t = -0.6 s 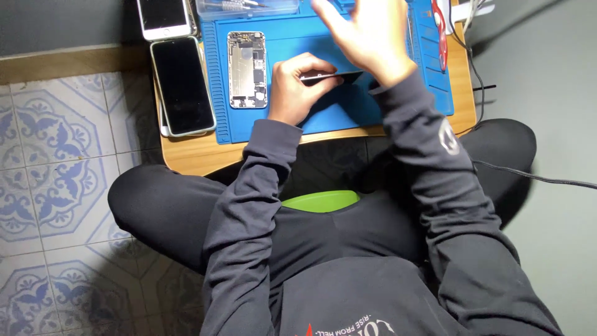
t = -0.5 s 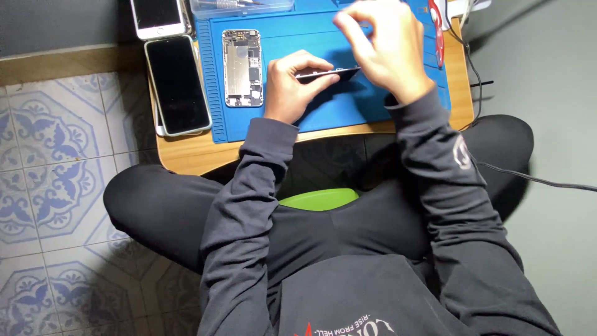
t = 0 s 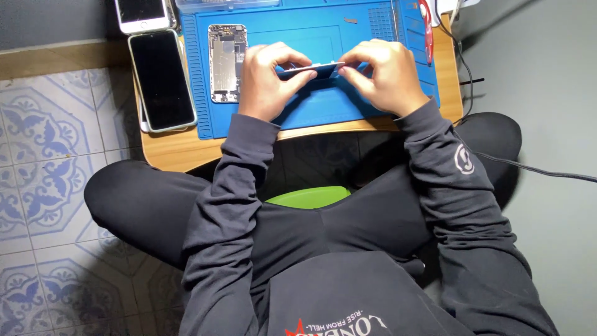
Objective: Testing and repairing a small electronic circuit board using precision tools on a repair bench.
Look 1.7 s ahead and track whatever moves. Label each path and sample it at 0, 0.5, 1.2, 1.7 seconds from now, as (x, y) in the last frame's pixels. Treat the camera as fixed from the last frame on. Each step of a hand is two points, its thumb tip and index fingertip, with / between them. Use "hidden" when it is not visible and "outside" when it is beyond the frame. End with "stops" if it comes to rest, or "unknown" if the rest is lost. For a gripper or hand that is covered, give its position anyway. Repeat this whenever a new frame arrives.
left hand: (317, 72)/(309, 69) (332, 70)/(321, 71) (330, 69)/(317, 73) (331, 71)/(316, 74)
right hand: (341, 67)/(342, 67) (338, 73)/(339, 70) (333, 78)/(338, 78) (333, 79)/(335, 76)

